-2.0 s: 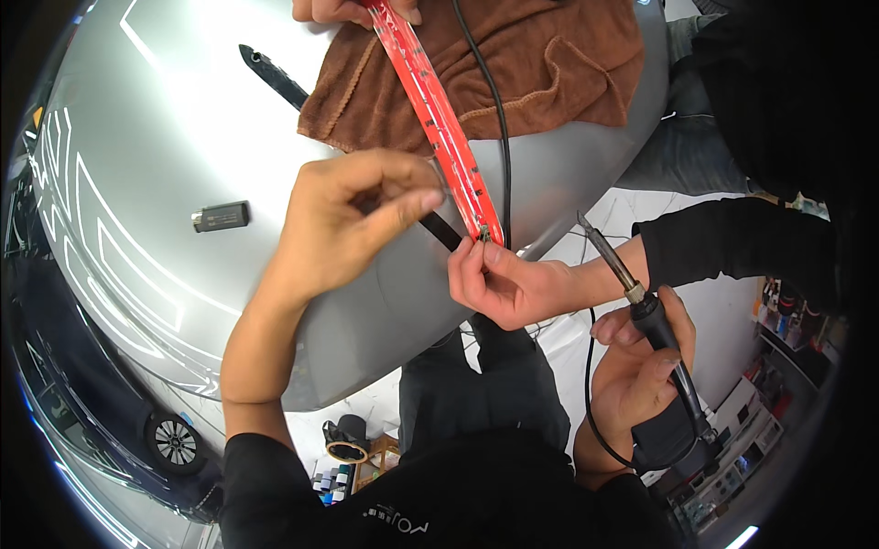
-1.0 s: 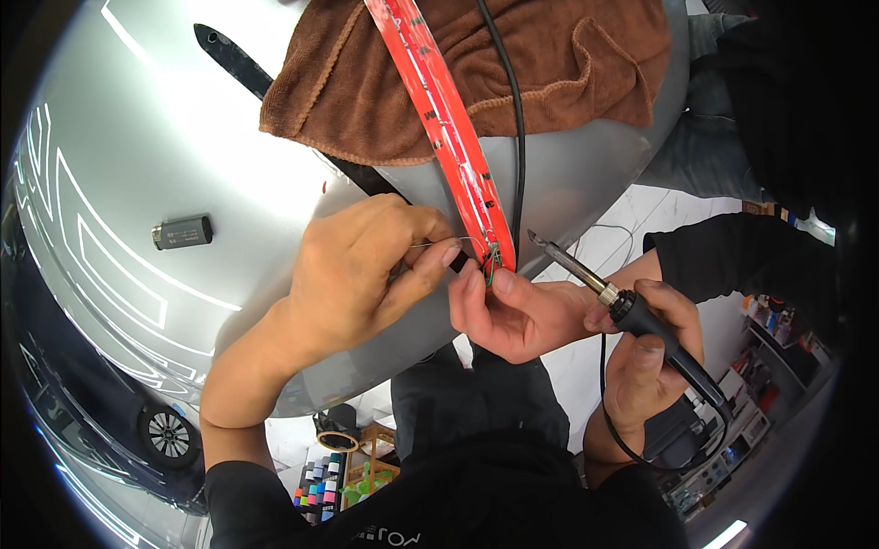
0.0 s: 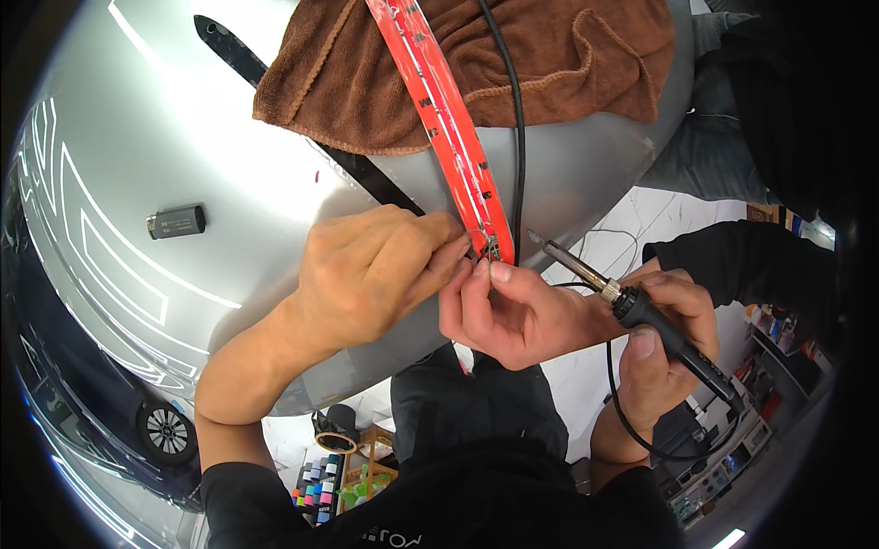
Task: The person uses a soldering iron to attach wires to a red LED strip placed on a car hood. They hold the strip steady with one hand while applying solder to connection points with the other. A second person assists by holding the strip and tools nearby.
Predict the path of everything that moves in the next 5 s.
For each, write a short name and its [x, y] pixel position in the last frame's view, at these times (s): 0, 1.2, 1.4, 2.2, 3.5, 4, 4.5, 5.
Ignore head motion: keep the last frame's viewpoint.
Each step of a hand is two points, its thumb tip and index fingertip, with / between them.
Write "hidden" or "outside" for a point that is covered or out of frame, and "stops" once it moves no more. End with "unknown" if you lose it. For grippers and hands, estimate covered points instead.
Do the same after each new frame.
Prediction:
black soldering iron: [636, 310] [616, 310] [614, 310] [607, 314] [594, 314] [592, 315] stops
left hand: [452, 246]/[446, 226] [439, 263]/[450, 231] [440, 264]/[452, 231] [439, 271]/[454, 234] stops
right hand: [622, 336]/[642, 284] [613, 343]/[613, 282] [611, 350]/[613, 283] [608, 347]/[604, 292] [602, 341]/[589, 292] [595, 339]/[590, 293] [592, 342]/[578, 295] [597, 340]/[578, 293]

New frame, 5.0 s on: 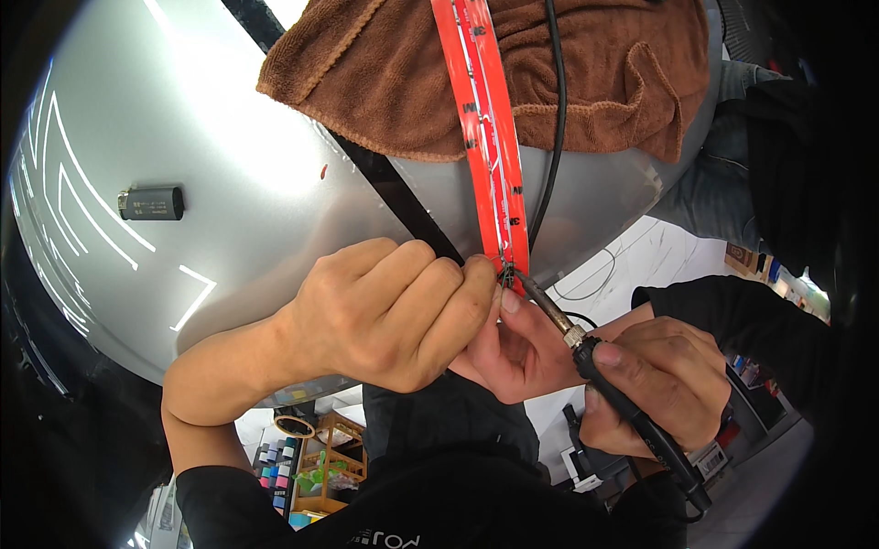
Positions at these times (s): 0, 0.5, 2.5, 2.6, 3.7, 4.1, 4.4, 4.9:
right hand: [595, 381]/[595, 344] [592, 382]/[593, 345] [596, 383]/[601, 345] [596, 383]/[600, 345] [594, 388]/[606, 340] [591, 385]/[604, 333] [599, 389]/[616, 334] [598, 387]/[619, 325]

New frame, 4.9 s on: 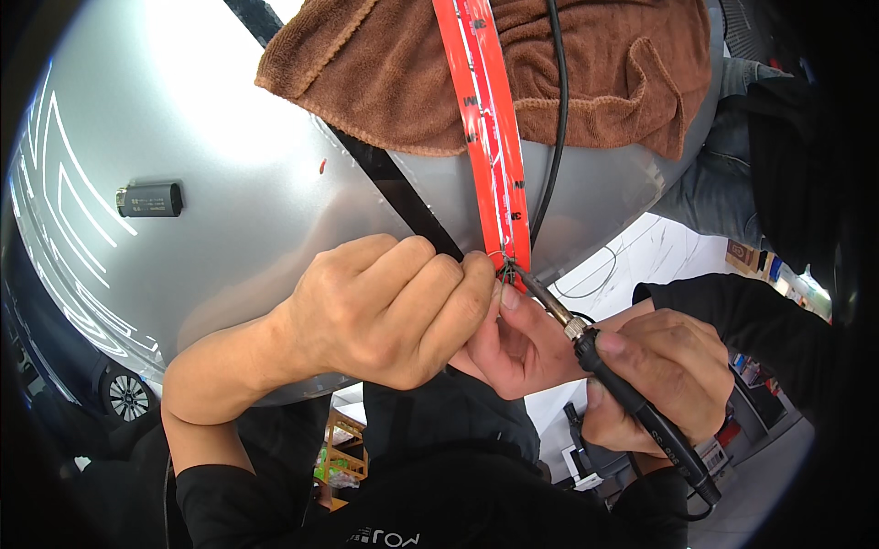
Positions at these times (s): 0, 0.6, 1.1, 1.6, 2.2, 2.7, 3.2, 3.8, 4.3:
black soldering iron: [595, 354] [598, 359] [597, 356] [653, 357] [610, 457] [584, 489] [597, 474] [602, 463] [605, 466]
thin silver solder wire: [493, 253] [493, 254] [495, 253] [442, 252] [458, 449] [488, 419] [486, 411] [503, 401] [503, 388]
left hand: [458, 287]/[462, 253] [454, 287]/[459, 255] [453, 284]/[459, 253] [442, 283]/[444, 257] [429, 451]/[443, 441] [440, 431]/[457, 398] [455, 435]/[469, 406] [476, 424]/[480, 397] [478, 414]/[478, 390]
right hand: [603, 389]/[626, 326] [604, 390]/[629, 320] [617, 386]/[646, 309] [681, 378]/[681, 319] [627, 463]/[610, 435] [593, 506]/[596, 464] [604, 490]/[612, 446] [608, 483]/[612, 442] [614, 483]/[614, 442]

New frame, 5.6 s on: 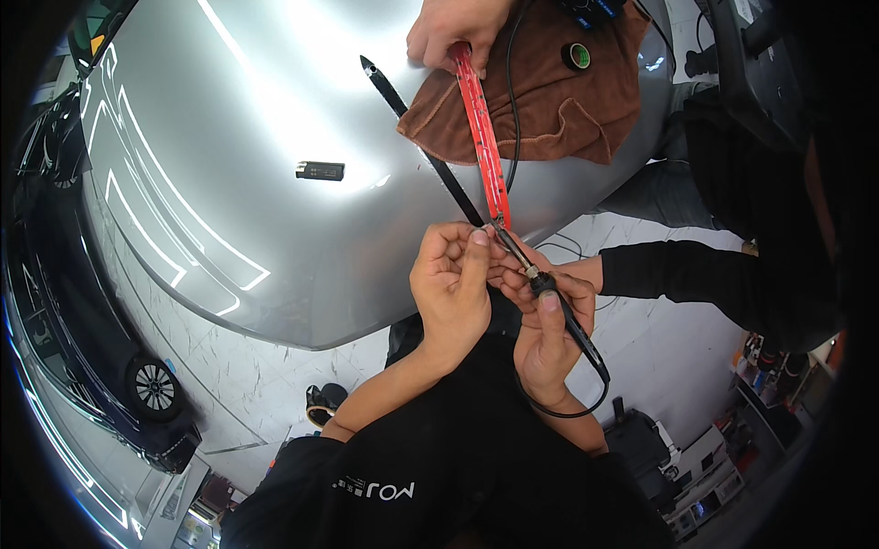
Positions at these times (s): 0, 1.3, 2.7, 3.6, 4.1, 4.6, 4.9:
black soldering iron: [545, 287] [542, 287] [543, 279] [552, 270] [572, 266] [564, 265] [551, 265]
thin silver solder wire: [486, 228] [487, 227] [486, 226] [479, 232] [467, 213] [483, 213] [489, 219]
left hand: [479, 233]/[479, 235] [479, 232]/[478, 233] [477, 231]/[480, 236] [466, 232]/[477, 226] [455, 217]/[454, 220] [475, 218]/[471, 213] [481, 225]/[480, 215]
right hand: [550, 294]/[551, 276] [544, 294]/[550, 276] [556, 275]/[527, 238] [567, 273]/[542, 251] [577, 269]/[572, 256] [555, 270]/[570, 254] [542, 276]/[563, 257]

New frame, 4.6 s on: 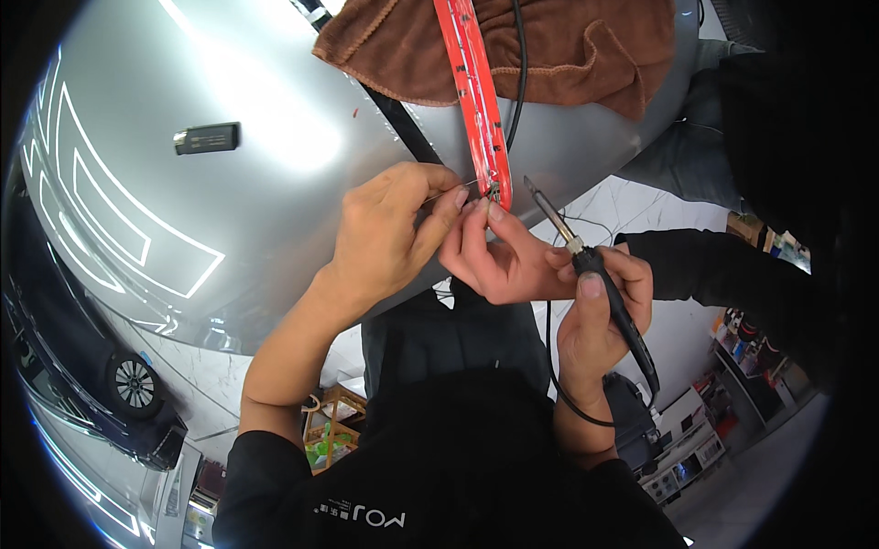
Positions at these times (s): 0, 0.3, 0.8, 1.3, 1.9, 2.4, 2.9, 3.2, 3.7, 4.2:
black soldering iron: [591, 268] [572, 269] [560, 275] stops
left hand: [455, 192]/[447, 183] [463, 201]/[462, 186] [461, 202]/[458, 184] [450, 212]/[461, 185] [447, 215]/[462, 183] [450, 213]/[461, 182] stops
right hand: [578, 277]/[598, 251] [560, 287]/[590, 256] [541, 296]/[577, 260] [534, 283]/[568, 248] [527, 294]/[566, 254] [528, 295]/[567, 253] [528, 288]/[565, 249] stops

